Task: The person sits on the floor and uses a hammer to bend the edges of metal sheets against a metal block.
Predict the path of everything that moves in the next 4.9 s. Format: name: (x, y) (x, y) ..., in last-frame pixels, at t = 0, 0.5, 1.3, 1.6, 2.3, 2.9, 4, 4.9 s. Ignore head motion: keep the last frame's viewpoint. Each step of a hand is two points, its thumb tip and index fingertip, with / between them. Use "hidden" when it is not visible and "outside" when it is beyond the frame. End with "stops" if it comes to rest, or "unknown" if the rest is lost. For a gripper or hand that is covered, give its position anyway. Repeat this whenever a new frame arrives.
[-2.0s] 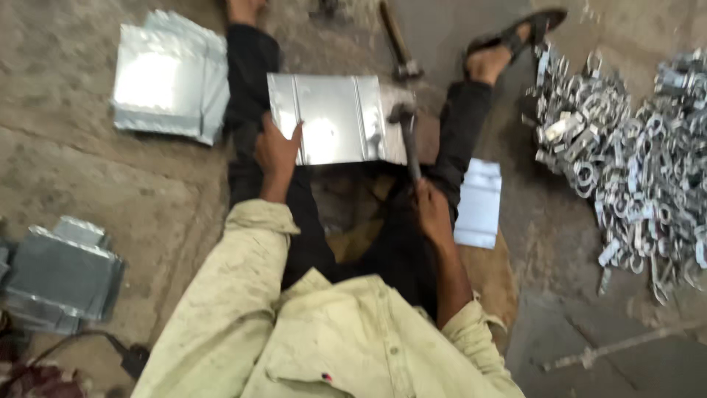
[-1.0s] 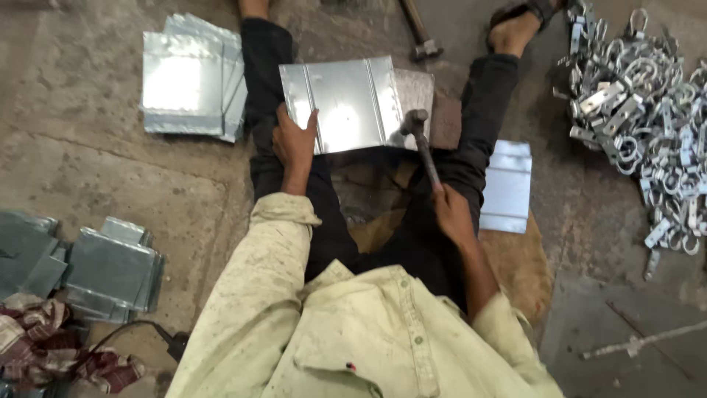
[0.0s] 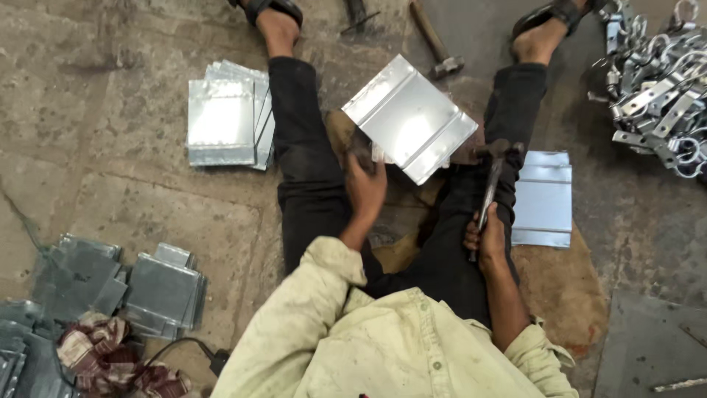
shiny metal sheet with two ridges and a small hole: (409, 119) (397, 118) (379, 144) (373, 142) (376, 135) (372, 134) (376, 123) (377, 121)
dark hammer with dark handle: (490, 190) (483, 184) (612, 154) (484, 137) (490, 137) (453, 159) (479, 142) (455, 173)
left hand: (383, 164)/(358, 158) (363, 127)/(338, 123) (359, 169)/(336, 163) (355, 167)/(330, 161) (358, 163)/(331, 159) (357, 161)/(332, 159) (360, 153)/(339, 151) (363, 149)/(339, 147)
right hand: (495, 205)/(474, 219) (480, 212)/(472, 225) (545, 188)/(519, 190) (486, 168)/(480, 182) (482, 178)/(473, 191) (466, 187)/(466, 196) (489, 191)/(481, 206) (471, 206)/(471, 218)

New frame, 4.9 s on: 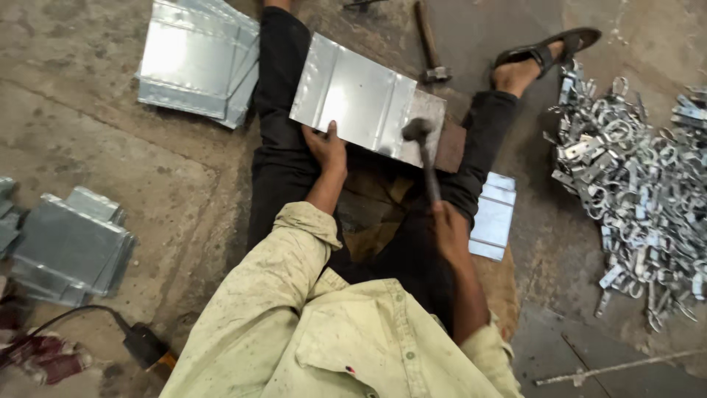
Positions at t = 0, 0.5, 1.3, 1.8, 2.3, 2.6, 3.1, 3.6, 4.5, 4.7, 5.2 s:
shiny metal sheet with two ridges and a small hole: (355, 96) (358, 102) (383, 108) (380, 112) (379, 114) (376, 113) (377, 120) (375, 120) (373, 125) stops
dark hammer with dark handle: (429, 168) (435, 186) (441, 188) (423, 192) (479, 177) (634, 330) (606, 252) (447, 190) (647, 268) (478, 193) (634, 268)
left hand: (335, 122)/(308, 113) (336, 127)/(312, 115) (364, 155)/(352, 157) (347, 116)/(337, 103) (344, 120)/(333, 99) (346, 122)/(335, 96) (344, 125)/(335, 101) (343, 122)/(332, 94) (342, 129)/(332, 108) stops
right hand: (438, 203)/(434, 214) (438, 217)/(424, 228) (436, 216)/(423, 225) (419, 221)/(416, 228) (457, 220)/(451, 232) (580, 291)/(549, 259) (564, 260)/(549, 255) (457, 226)/(446, 234) (570, 259)/(546, 245) (470, 220)/(460, 220) (571, 251)/(544, 230)

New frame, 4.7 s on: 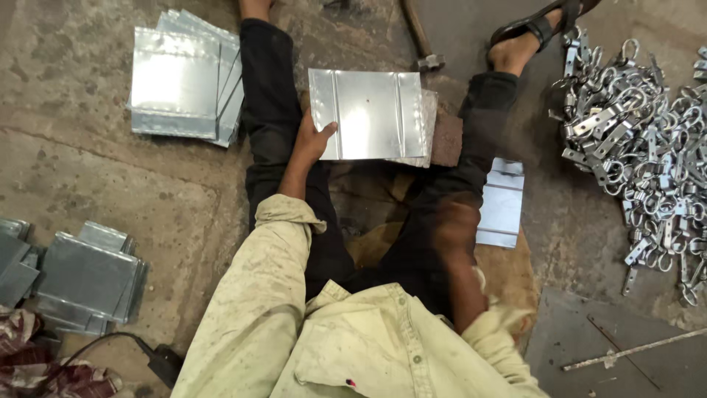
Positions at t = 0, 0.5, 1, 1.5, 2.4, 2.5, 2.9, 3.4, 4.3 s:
shiny metal sheet with two ridges and a small hole: (367, 115) (364, 117) (367, 120) (367, 125) (368, 128) (367, 129) (367, 126) (369, 125) (375, 132)
dark hammer with dark handle: (475, 171) (632, 230) (579, 145) (450, 142) (637, 186) (615, 210) (526, 111) (432, 145) (624, 119)
left hand: (334, 124)/(323, 104) (333, 125)/(323, 106) (334, 130)/(323, 112) (332, 130)/(320, 109) (334, 137)/(322, 119) (334, 139)/(321, 122) (335, 135)/(319, 117) (336, 135)/(321, 114) (341, 142)/(326, 124)
right hand: (469, 199)/(460, 201) (566, 220)/(539, 201) (521, 200)/(504, 199) (451, 190)/(441, 200) (567, 205)/(536, 188) (536, 204)/(510, 184) (500, 173)/(483, 178) (440, 176)/(432, 187) (591, 165)/(548, 166)

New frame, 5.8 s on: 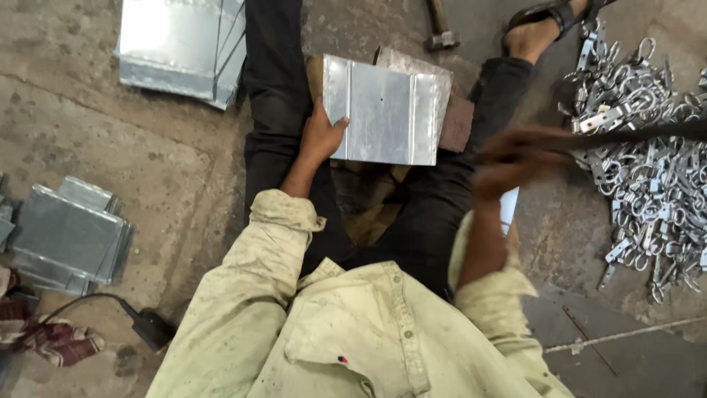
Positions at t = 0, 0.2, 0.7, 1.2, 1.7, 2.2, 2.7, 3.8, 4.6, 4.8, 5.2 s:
shiny metal sheet with two ridges and a small hole: (380, 113) (377, 110) (381, 110) (366, 84) (396, 93) (364, 54) (375, 71) (376, 64) (376, 66) stops
dark hammer with dark handle: (619, 136) (430, 112) (504, 100) (493, 119) (458, 137) (452, 136) (451, 134) (533, 161) (658, 258) (469, 174) (646, 245)
left hand: (344, 120)/(325, 100) (344, 116)/(325, 92) (345, 115)/(325, 89) (334, 106)/(315, 88) (354, 85)/(319, 68) (327, 67)/(299, 55) (331, 67)/(306, 39) (343, 69)/(314, 43) (342, 67)/(311, 39) stops
right hand: (559, 160)/(530, 151) (441, 145)/(434, 152) (470, 142)/(456, 141) (481, 157)/(459, 168) (450, 161)/(433, 171) (445, 161)/(428, 172) (437, 163)/(432, 162) (510, 197)/(481, 183) (572, 264)/(541, 231) (451, 206)/(439, 196) (578, 246)/(543, 228)

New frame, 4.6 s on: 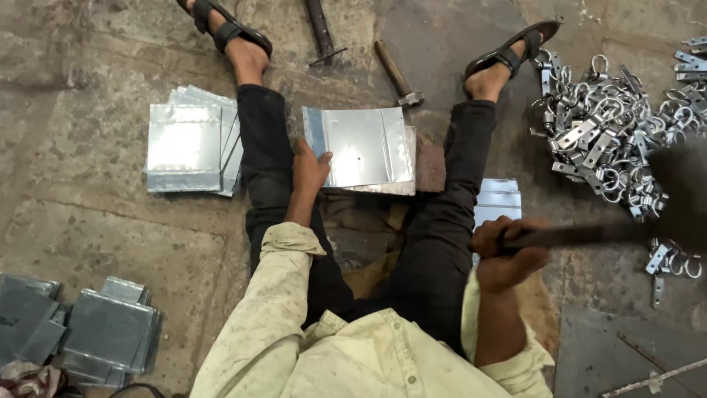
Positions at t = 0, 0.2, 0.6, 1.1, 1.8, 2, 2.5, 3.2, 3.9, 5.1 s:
shiny metal sheet with two ridges and a small hole: (357, 147) (357, 148) (358, 149) (357, 154) (357, 154) (356, 155) (358, 159) (362, 164) (361, 168) (360, 177)
dark hammer with dark handle: (613, 232) (446, 208) (610, 226) (481, 173) (598, 219) (533, 241) (606, 234) (600, 241) (495, 227) (608, 242)
left hand: (330, 153)/(305, 141) (330, 155)/(304, 143) (330, 156)/(302, 139) (330, 160)/(302, 141) (330, 163)/(300, 142) (329, 165)/(299, 144) (330, 168)/(301, 150) (332, 172)/(301, 151) (331, 177)/(305, 164) (329, 184)/(302, 171)
right hand: (540, 258)/(508, 237) (436, 238)/(428, 234) (550, 243)/(516, 236) (466, 225)/(459, 232) (561, 241)/(533, 224) (503, 235)/(488, 214) (537, 246)/(512, 227) (536, 249)/(506, 223) (461, 235)/(456, 223) (524, 240)/(501, 222)

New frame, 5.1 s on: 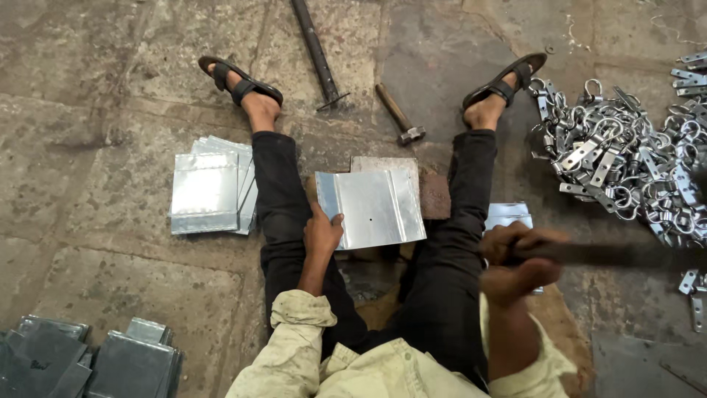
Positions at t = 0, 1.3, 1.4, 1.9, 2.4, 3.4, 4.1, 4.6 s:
dark hammer with dark handle: (613, 255) (591, 233) (497, 224) (558, 187) (477, 159) (424, 206) (420, 197) (415, 201)
right hand: (527, 258)/(505, 242) (511, 248)/(487, 234) (458, 241)/(450, 233) (500, 222)/(479, 232) (480, 217)/(475, 214) (426, 233)/(431, 225) (433, 229)/(430, 236) (432, 232)/(433, 230)

